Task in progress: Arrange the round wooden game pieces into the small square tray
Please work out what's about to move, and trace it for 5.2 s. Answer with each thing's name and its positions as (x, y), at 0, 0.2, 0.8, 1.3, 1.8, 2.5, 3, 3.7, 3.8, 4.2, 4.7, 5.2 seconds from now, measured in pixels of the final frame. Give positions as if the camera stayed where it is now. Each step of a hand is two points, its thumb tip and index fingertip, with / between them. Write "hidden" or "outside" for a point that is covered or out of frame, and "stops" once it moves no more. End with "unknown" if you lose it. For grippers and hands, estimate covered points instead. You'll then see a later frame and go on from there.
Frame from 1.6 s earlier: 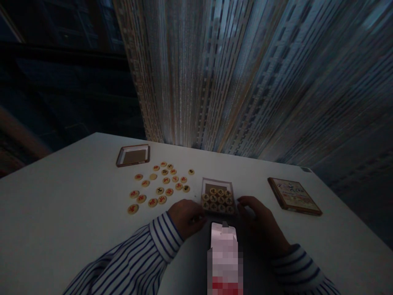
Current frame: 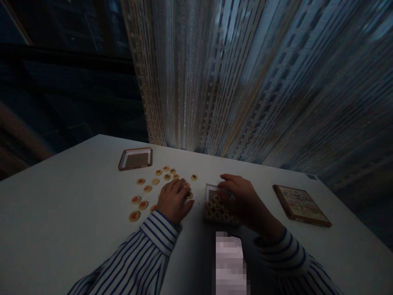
round wooden piece with black character: (190, 196) (190, 196) (190, 195) (194, 192) (198, 192) (204, 196) (206, 197) (206, 195) stops
left hand: (190, 200)/(190, 190) (190, 199)/(189, 190) (190, 197)/(190, 191) (195, 194)/(196, 188) (197, 197)/(200, 187) (203, 200)/(205, 192) (203, 202)/(203, 192) (206, 201)/(203, 192) (206, 201)/(203, 193) (206, 199)/(203, 192) (205, 197)/(203, 193) (204, 197)/(204, 193)
right hand: (221, 193)/(218, 189) (220, 193)/(217, 189) (220, 194)/(216, 188) (220, 195)/(216, 188) (219, 194)/(217, 187) (214, 199)/(209, 194) (212, 200)/(206, 197) (210, 201)/(208, 198) (210, 200)/(209, 197) (209, 202)/(207, 196) (208, 203)/(207, 198) (211, 200)/(208, 193)

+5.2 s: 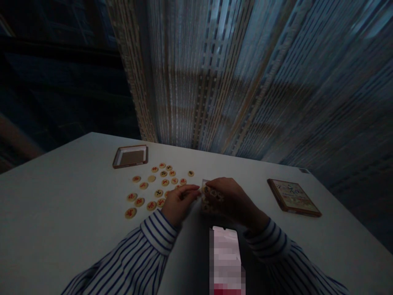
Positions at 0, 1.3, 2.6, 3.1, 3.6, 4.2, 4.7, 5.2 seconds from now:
round wooden piece with black character: (204, 190) (212, 183) (206, 191) stops
left hand: (199, 193)/(200, 189) (203, 213)/(206, 197) (203, 213)/(205, 192) (203, 213)/(205, 191) (203, 213)/(205, 191) (203, 213)/(204, 191) (196, 199)/(197, 189) (193, 173)/(192, 166)
right hand: (207, 195)/(204, 188) (213, 188)/(210, 184) (207, 191)/(208, 191) (208, 192)/(208, 192) (210, 192)/(207, 192) (211, 185)/(207, 184) (216, 176)/(212, 175) (217, 166)/(212, 167)

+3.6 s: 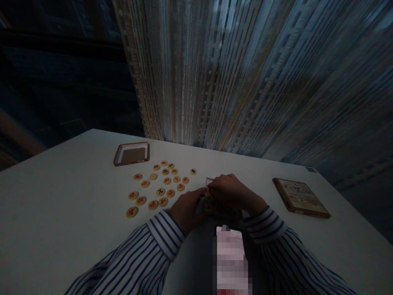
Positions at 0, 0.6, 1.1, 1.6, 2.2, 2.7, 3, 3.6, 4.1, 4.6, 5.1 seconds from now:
round wooden piece with black character: (193, 171) (193, 171) (193, 171) (194, 170) (195, 169) (194, 172) (196, 170) (206, 160) (214, 162) stops
left hand: (207, 213)/(208, 190) (207, 212)/(208, 190) (199, 198)/(200, 188) (197, 171)/(195, 164) (195, 171)/(193, 169) (195, 173)/(192, 172) (197, 171)/(193, 171) (208, 163)/(207, 156) (216, 166)/(216, 158) (213, 160)/(215, 159) (212, 160)/(211, 159)
right hand: (213, 191)/(210, 191) (215, 184)/(211, 183) (221, 175)/(216, 173) (222, 164)/(216, 165) (223, 166)/(218, 166) (220, 168)/(217, 167) (221, 168)/(217, 167) (220, 165)/(215, 164) (219, 159)/(212, 160) (219, 159)/(212, 159) (214, 167)/(212, 159)

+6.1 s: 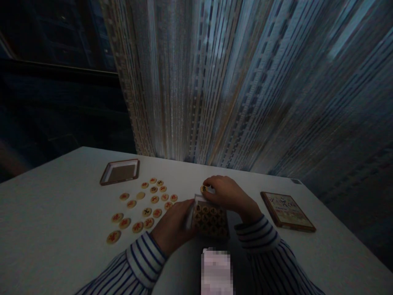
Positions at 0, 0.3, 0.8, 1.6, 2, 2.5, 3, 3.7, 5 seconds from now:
round wooden piece with black character: (204, 189) (202, 195) (199, 199) stops
right hand: (204, 192)/(204, 187) (202, 197)/(202, 193) (201, 201)/(200, 198) stops

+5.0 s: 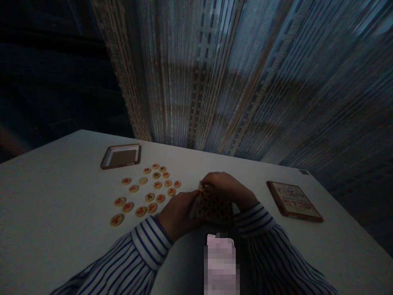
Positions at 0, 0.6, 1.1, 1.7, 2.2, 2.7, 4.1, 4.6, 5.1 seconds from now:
round wooden piece with black cross-like character: (150, 197) (150, 197) (150, 197) (150, 197) (150, 197) (150, 197) hidden (141, 195) (145, 195)
left hand: (201, 219)/(204, 194) (200, 220)/(203, 193) (199, 220)/(203, 193) (199, 220)/(202, 193) (200, 217)/(201, 193) (187, 194)/(190, 195) (143, 197)/(146, 198) (146, 198)/(151, 189) (145, 197)/(151, 191)
right hand: (207, 188)/(201, 186) (211, 188)/(203, 182) (211, 188)/(204, 181) (212, 183)/(210, 186) (210, 175)/(210, 178) (212, 161)/(211, 160) (198, 185)/(194, 182) (184, 186)/(182, 186) (186, 187)/(184, 187)

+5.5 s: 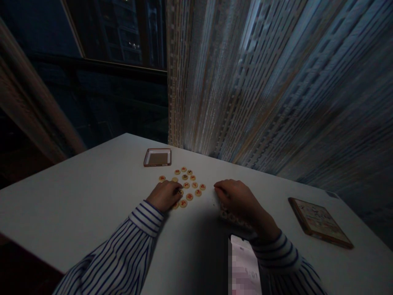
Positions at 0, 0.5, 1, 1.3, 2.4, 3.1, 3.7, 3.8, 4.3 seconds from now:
round wooden piece with black cross-like character: (180, 190) (185, 185) (188, 184) (199, 183) (229, 191) (228, 189) (235, 186) (236, 186) (240, 188)
left hand: (179, 193)/(182, 188) (185, 188)/(186, 178) (189, 189)/(192, 181) (201, 188)/(200, 178) (231, 196)/(227, 187) (228, 193)/(225, 185) (222, 189)/(220, 185) (223, 193)/(221, 188) (226, 213)/(226, 193)
right hand: (217, 190)/(214, 189) (217, 189)/(214, 188) (219, 189)/(215, 188) (223, 188)/(218, 185) (235, 197)/(228, 188) (230, 195)/(225, 189) (238, 192)/(233, 184) (239, 192)/(235, 184) (242, 192)/(240, 188)

